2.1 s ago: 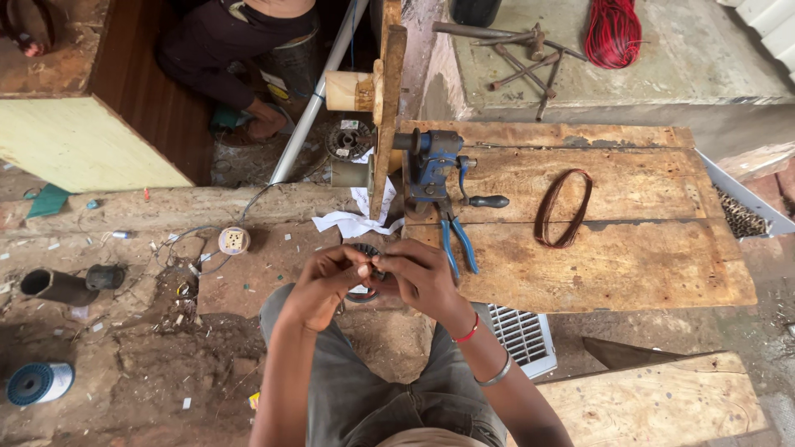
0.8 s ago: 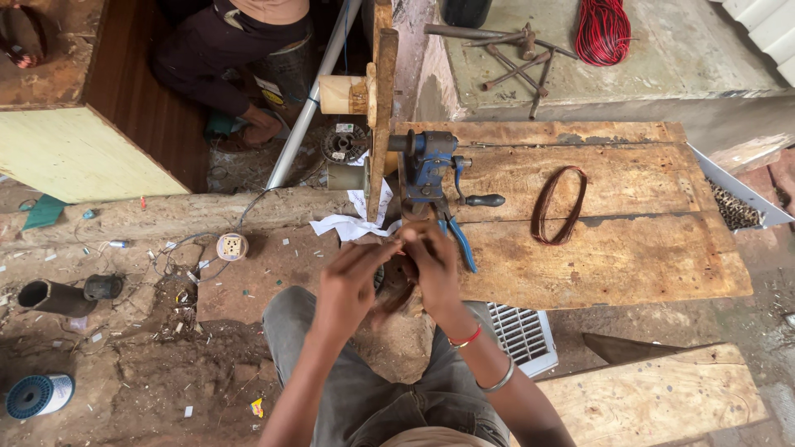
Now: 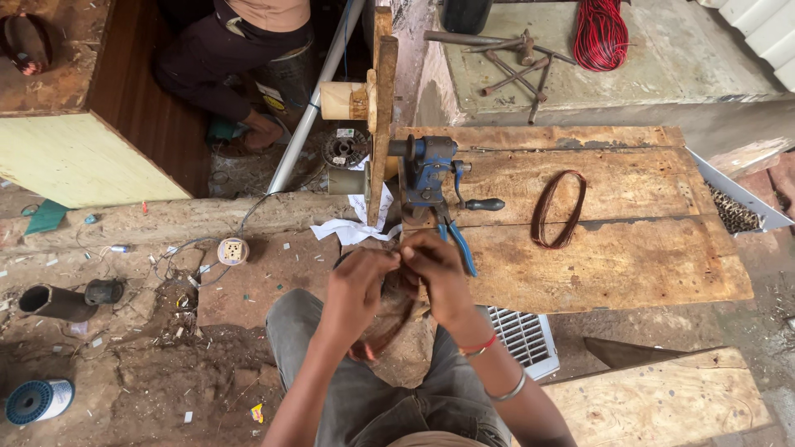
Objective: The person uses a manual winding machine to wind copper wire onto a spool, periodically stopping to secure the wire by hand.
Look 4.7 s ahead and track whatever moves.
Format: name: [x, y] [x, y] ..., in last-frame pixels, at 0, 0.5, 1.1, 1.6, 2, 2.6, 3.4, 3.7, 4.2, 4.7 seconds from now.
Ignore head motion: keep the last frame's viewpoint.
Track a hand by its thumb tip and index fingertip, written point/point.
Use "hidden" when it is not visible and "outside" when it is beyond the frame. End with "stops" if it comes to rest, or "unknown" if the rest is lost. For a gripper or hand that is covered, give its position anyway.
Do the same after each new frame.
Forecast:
copper wire coil: [388, 317] [387, 296] [401, 268] [554, 198] stops
wooden winding frame with two pegs: [378, 129] [378, 129] [378, 129] [378, 129] [378, 129] [371, 130] [372, 138] [381, 154] [377, 134] [369, 161]
blue winder crank with black handle: [473, 201] [473, 201] [473, 201] [473, 201] [468, 186] [470, 197] [465, 134] [461, 118] [465, 166] [463, 191]
left hand: [378, 266]/[388, 261] [382, 272]/[386, 270] [332, 225]/[340, 219] [358, 181]/[344, 159] [333, 187]/[346, 199] [349, 269]/[365, 289] [355, 270]/[368, 291] [355, 268]/[370, 288] [358, 268]/[368, 290] [357, 273]/[368, 296]
right hand: [405, 254]/[406, 252] [405, 264]/[401, 272] [471, 301]/[463, 297] [555, 222]/[556, 217] [460, 174]/[457, 184] [462, 177]/[470, 199] [496, 71]/[508, 59] [475, 95]/[480, 82] [461, 190]/[464, 169] [500, 206]/[487, 202]

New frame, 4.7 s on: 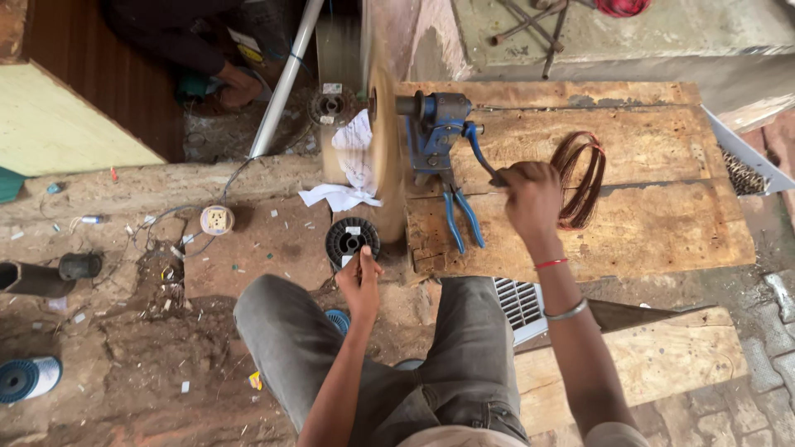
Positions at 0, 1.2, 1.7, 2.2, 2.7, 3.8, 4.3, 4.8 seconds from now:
wooden winding frame with two pegs: [384, 130] [388, 128] [387, 98] [382, 81] [383, 118] [378, 82] [383, 85] [382, 108]
blue winder crank with black handle: [487, 165] [475, 160] [511, 123] [476, 86] [479, 168] [474, 136] [508, 138] [477, 75]
copper wire winding: hidden hidden hidden hidden [351, 91] [352, 60] [358, 76] [352, 101]
right hand: [515, 178]/[502, 173] [488, 177]/[480, 164] [539, 127]/[534, 113] [481, 88]/[483, 76] [497, 188]/[487, 177] [474, 150]/[472, 142] [530, 151]/[525, 134] [479, 74]/[483, 67]

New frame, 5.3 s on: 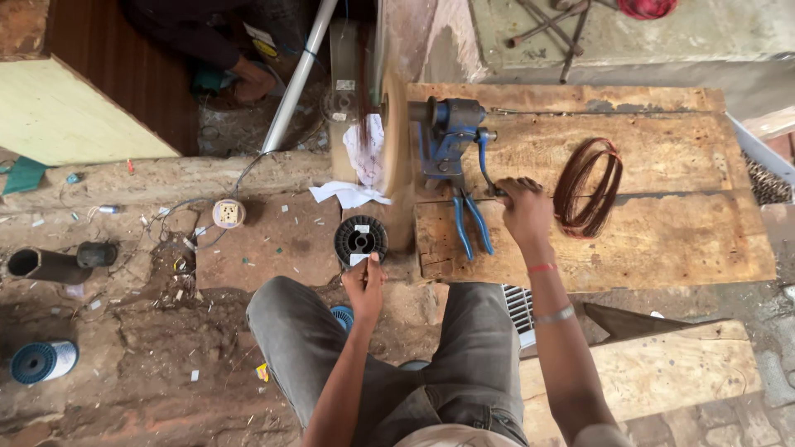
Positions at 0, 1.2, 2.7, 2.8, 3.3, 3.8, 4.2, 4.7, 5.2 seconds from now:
wooden winding frame with two pegs: [395, 130] [390, 102] [397, 133] [397, 119] [392, 111] [397, 104] [393, 116] [396, 116] [396, 110]
blue winder crank with black handle: [488, 178] [484, 173] [503, 178] [514, 164] [493, 88] [487, 178] [518, 129] [491, 120] [501, 180]
right hand: [510, 195]/[499, 182] [499, 188]/[489, 176] [526, 195]/[518, 185] [551, 174]/[533, 165] [509, 86]/[505, 68] [506, 191]/[494, 181] [541, 126]/[539, 116] [493, 100]/[485, 100] [522, 194]/[516, 184]

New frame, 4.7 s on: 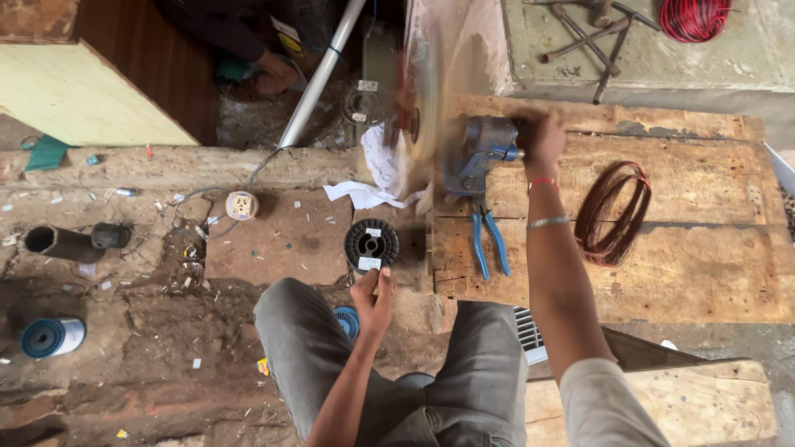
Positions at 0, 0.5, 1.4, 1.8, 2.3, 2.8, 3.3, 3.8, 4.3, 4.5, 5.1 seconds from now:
wooden winding frame with two pegs: [420, 122] [422, 124] [421, 132] [423, 132] [423, 138] [423, 142] [424, 158] [421, 148] [418, 134] [427, 136] [419, 113]
blue winder crank with black handle: [519, 134] [526, 209] [520, 157] [531, 206] [541, 102] [507, 193] [552, 164] [521, 143] [524, 213] [552, 176] [520, 148]
copper wire winding: [400, 106] [396, 106] [395, 118] [404, 114] [396, 121] [402, 126] [408, 135] [392, 128] [401, 118] [406, 123] [395, 105]
left hand: [386, 268]/[380, 293] [389, 273]/[384, 294] [394, 272]/[390, 292] [390, 274]/[384, 294] [388, 271]/[383, 290] [389, 275]/[382, 297] [390, 277]/[386, 300] [388, 275]/[392, 294] [388, 277]/[391, 296] [384, 280]/[391, 302] [385, 244]/[380, 276]
right hand: [524, 114]/[515, 113] [546, 218]/[540, 207] [520, 160]/[515, 148] [562, 219]/[549, 205] [556, 97]/[554, 77] [518, 206]/[513, 195] [586, 157]/[581, 143] [525, 124]/[512, 119] [551, 218]/[543, 210] [586, 165]/[584, 152] [517, 145]/[513, 133]

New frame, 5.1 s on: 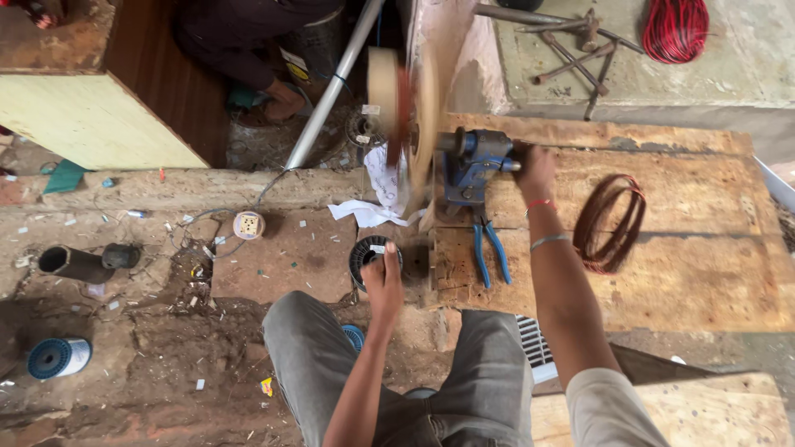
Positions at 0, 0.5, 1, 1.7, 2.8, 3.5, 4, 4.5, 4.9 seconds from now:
wooden winding frame with two pegs: [421, 124] [421, 131] [420, 141] [420, 146] [420, 146] [425, 140] [425, 147] [426, 139] [428, 113]
blue winder crank with black handle: [517, 155] [511, 195] [506, 193] [511, 179] stops
copper wire winding: [399, 114] [403, 135] [400, 144] [404, 153] [415, 162] [407, 135] [408, 152] [404, 123] [403, 120]
left hand: [389, 245]/[385, 276] [384, 236]/[386, 258] [369, 205]/[389, 233] [395, 344]/[411, 348] [376, 299]/[379, 282] [362, 176]/[377, 185] [426, 306]/[428, 313] [407, 194]/[406, 153] [415, 82]/[419, 56]
right hand: [514, 155]/[510, 143] [520, 206]/[516, 193] [513, 202]/[506, 195] [506, 219]/[508, 207] [404, 272]/[398, 268] [375, 274]/[361, 270] [476, 243]/[442, 243] [453, 257]/[442, 258] [382, 429]/[383, 425]

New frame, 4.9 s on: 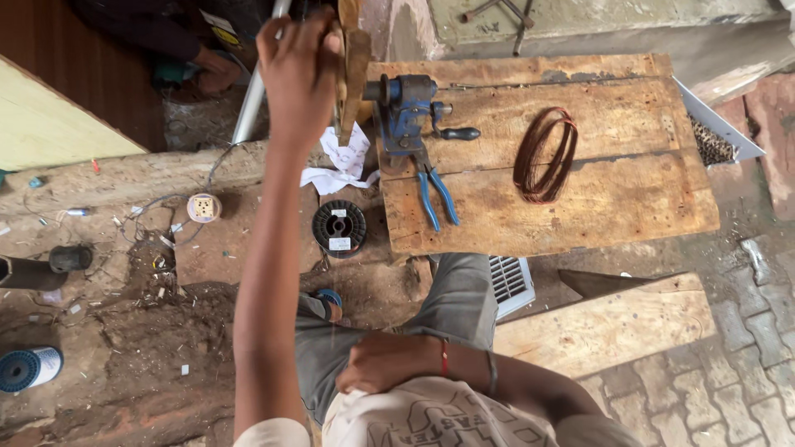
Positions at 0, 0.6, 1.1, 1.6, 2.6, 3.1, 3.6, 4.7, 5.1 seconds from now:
wooden winding frame with two pegs: [350, 72] [344, 77] [344, 77] [344, 77] [349, 46] [354, 81] [346, 86] [344, 103] [347, 107]
copper wire winding: [318, 80] [315, 75] [315, 75] [315, 75] [326, 87] [324, 80] hidden [321, 97] [322, 100]
left hand: [330, 39]/[330, 10] [364, 313]/[373, 325] [168, 391]/[171, 383] [187, 205]/[197, 196] [339, 185]/[336, 187] [307, 145]/[247, 109] [333, 96]/[330, 81] [305, 82]/[308, 65] [303, 86]/[303, 58]
right hand: [355, 393]/[357, 389] [380, 302]/[365, 307] outside [570, 273]/[574, 252] [318, 24]/outside [387, 87]/[385, 58] outside [314, 52]/[318, 35] [339, 79]/[339, 86]

